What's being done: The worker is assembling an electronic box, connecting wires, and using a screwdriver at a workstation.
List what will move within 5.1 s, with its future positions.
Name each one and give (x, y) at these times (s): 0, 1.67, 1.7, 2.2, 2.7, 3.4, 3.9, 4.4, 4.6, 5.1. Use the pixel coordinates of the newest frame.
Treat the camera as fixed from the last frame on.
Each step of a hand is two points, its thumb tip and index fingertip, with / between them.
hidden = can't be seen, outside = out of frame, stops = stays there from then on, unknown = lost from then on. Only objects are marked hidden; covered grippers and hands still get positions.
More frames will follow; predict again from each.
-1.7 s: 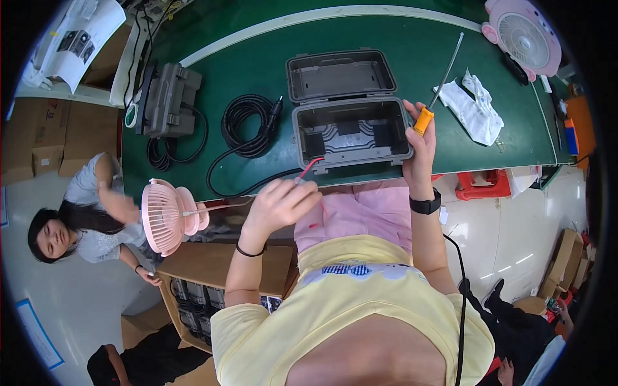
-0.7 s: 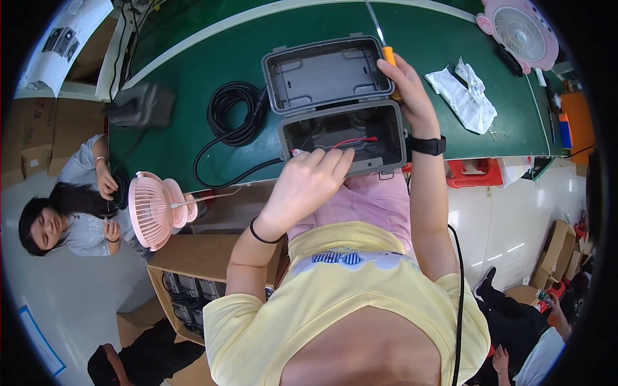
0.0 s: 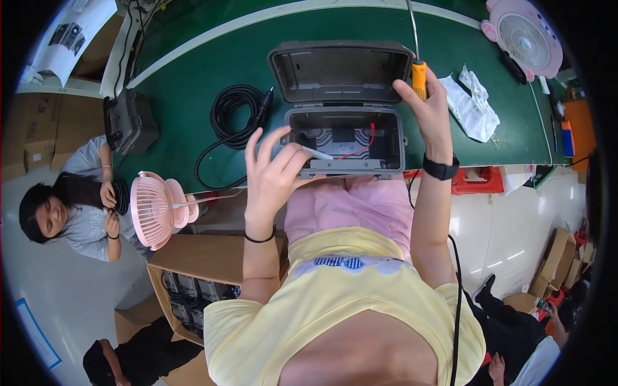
orange-handled screwdriver: (417, 53) (411, 65) (409, 66) (409, 66) (423, 73) (421, 84) (369, 32) (322, 64) (313, 69) (346, 46)
gray plastic battery box: (344, 124) (332, 111) (333, 111) (331, 111) (327, 105) (321, 98) (322, 76) (327, 74) (323, 75) (323, 70)
left hand: (318, 173)/(310, 144) (315, 132)/(265, 113) (315, 132)/(267, 114) (314, 132)/(287, 117) (310, 128)/(281, 120) (310, 126)/(277, 122) (297, 84)/(275, 54) (303, 80)/(309, 55) (301, 78)/(291, 56) (321, 69)/(317, 30)
right hand: (393, 82)/(398, 57) (391, 88)/(392, 76) (390, 93)/(391, 79) (388, 99)/(391, 84) (389, 97)/(404, 91) (361, 111)/(389, 114) (353, 52)/(367, 54) (355, 83)/(355, 53) (348, 88)/(355, 59) (355, 79)/(355, 51)

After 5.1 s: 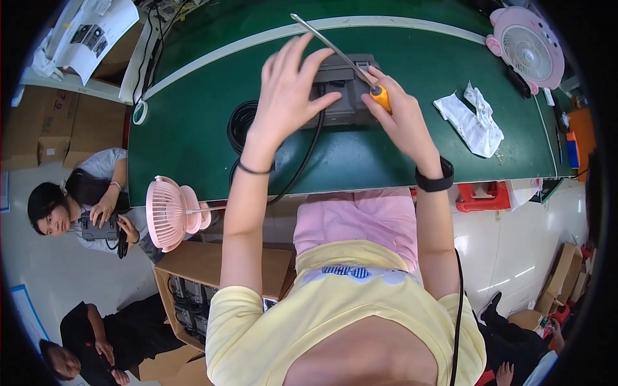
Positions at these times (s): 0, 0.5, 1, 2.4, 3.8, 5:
orange-handled screwdriver: (354, 68) (397, 104) (364, 117) (361, 130) (391, 156) (400, 104)
gray plastic battery box: (333, 90) (328, 78) (327, 79) (330, 79) (336, 94) (295, 132)
left hand: (331, 89)/(328, 51) (322, 54)/(304, 39) (282, 53)/(294, 50) (286, 55)/(295, 55) (294, 92)/(302, 77) (296, 163)/(283, 159)
right hand: (363, 99)/(363, 72) (392, 138)/(402, 126) (387, 151)/(382, 131) (383, 163)/(379, 143) (403, 191)/(389, 174) (394, 135)/(397, 118)

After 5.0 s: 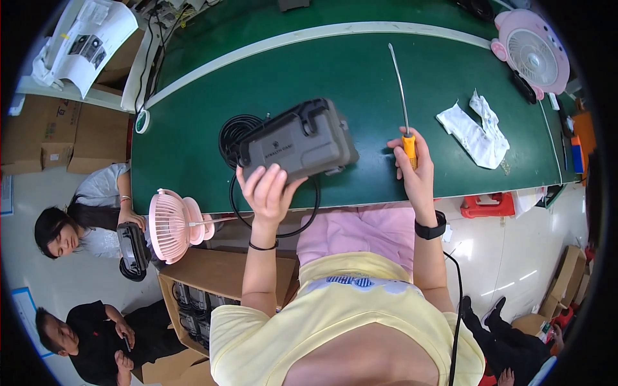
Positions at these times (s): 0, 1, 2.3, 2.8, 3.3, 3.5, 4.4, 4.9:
orange-handled screwdriver: (405, 114) (404, 118) (411, 115) (465, 127) (469, 133) (455, 122) (446, 119) (446, 118)
gray plastic battery box: (297, 145) (215, 102) (194, 101) stops
gray plastic battery box: (295, 4) (295, 4) (294, 9) (384, 131) (394, 139) (381, 139) (371, 146) (370, 145)
coiled black cable: (241, 139) (184, 142) (177, 150) stops
coiled black cable: hidden hidden hidden hidden hidden (381, 133) (245, 132) (264, 127)
left hand: (299, 176)/(285, 174) (229, 121)/(219, 103) (279, 56)/(273, 49) (385, 223)/(383, 200) (348, 123)/(347, 97) (331, 90)/(325, 69) (230, 135)/(201, 122) (343, 211)/(346, 208)
right hand: (398, 147)/(402, 128) (397, 152)/(400, 133) (400, 146)/(406, 129) (437, 149)/(443, 131) (433, 157)/(451, 139) (423, 155)/(442, 129) (420, 160)/(431, 129) (420, 158)/(431, 127)

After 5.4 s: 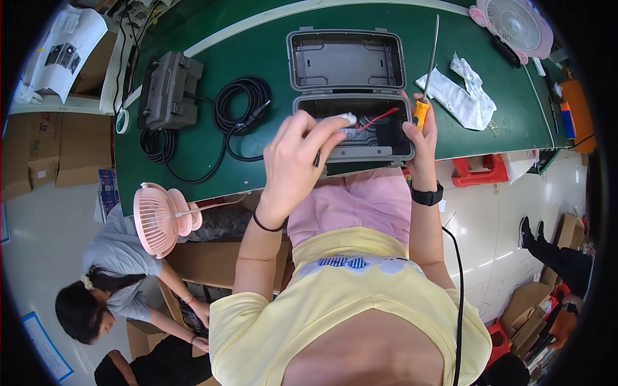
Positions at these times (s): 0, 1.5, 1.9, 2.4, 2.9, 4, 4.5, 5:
orange-handled screwdriver: (428, 82) (415, 42) (410, 58) (398, 47) (395, 51) (400, 86) (388, 63) (386, 50)
gray plastic battery box: (351, 114) (344, 118) (344, 114) (334, 105) (323, 108) (316, 107) (314, 106) (322, 97)
left hand: (338, 137)/(337, 120) (306, 169)/(307, 162) (327, 158)/(294, 125) (310, 133)/(262, 106) (299, 139)/(279, 123) (291, 134)/(275, 124) (293, 136)/(275, 123) (301, 127)/(286, 113)
right hand: (404, 123)/(414, 93) (393, 76)/(401, 47) (396, 96)/(404, 65) (388, 76)/(396, 59) (385, 74)/(387, 63) (375, 126)/(388, 104) (364, 99)/(380, 73) (377, 92)/(387, 70)

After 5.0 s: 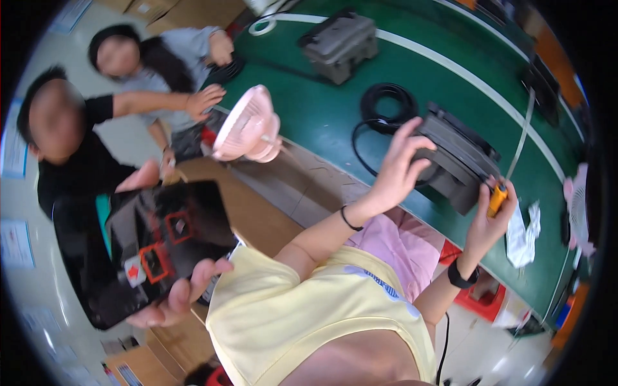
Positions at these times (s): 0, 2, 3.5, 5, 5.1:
orange-handled screwdriver: (512, 166) (519, 149) (483, 152) (470, 183) (470, 186)
gray plastic battery box: (456, 157) (463, 155) (462, 158) (454, 127) (455, 127)
left hand: (426, 163)/(429, 145) (448, 139)/(458, 118) (442, 148)/(448, 137) (444, 114)/(436, 80) (444, 117)/(437, 80)
right hand: (486, 186)/(502, 178) (502, 152)/(510, 147) (478, 186)/(490, 174) (467, 217)/(478, 205) (468, 217)/(479, 205)

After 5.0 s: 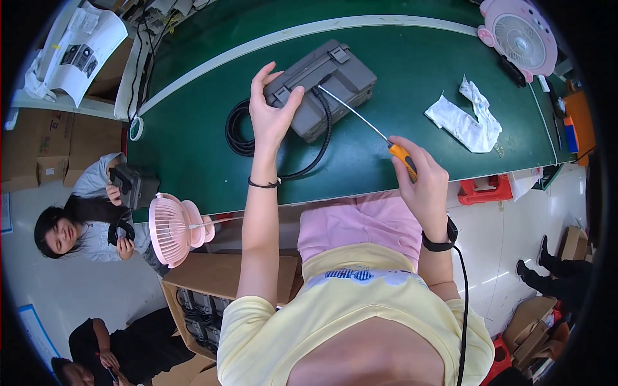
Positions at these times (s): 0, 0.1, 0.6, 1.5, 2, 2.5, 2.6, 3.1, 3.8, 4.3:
orange-handled screwdriver: (374, 128) (377, 131) (370, 135) (361, 141) (361, 143) (361, 145) (366, 149) (452, 117) (449, 84) (435, 87)
gray plastic battery box: (322, 90) (322, 90) (324, 90) (322, 89) (321, 89) (324, 86) (321, 87) (384, 123) (381, 143) (359, 144)
left hand: (302, 90)/(273, 65) (303, 92)/(274, 66) (307, 96)/(274, 70) (304, 94)/(274, 72) (305, 94)/(274, 72) (309, 93)/(278, 70) (306, 96)/(273, 73) (370, 172)/(378, 168) (358, 191)/(363, 188) (352, 182)/(282, 136)
right hand: (396, 159)/(397, 141) (398, 159)/(399, 140) (390, 166)/(386, 150) (388, 176)/(385, 157) (384, 177)/(383, 155) (379, 180)/(377, 163) (389, 183)/(386, 163) (447, 117)/(443, 104) (429, 114)/(433, 98) (413, 117)/(417, 101)

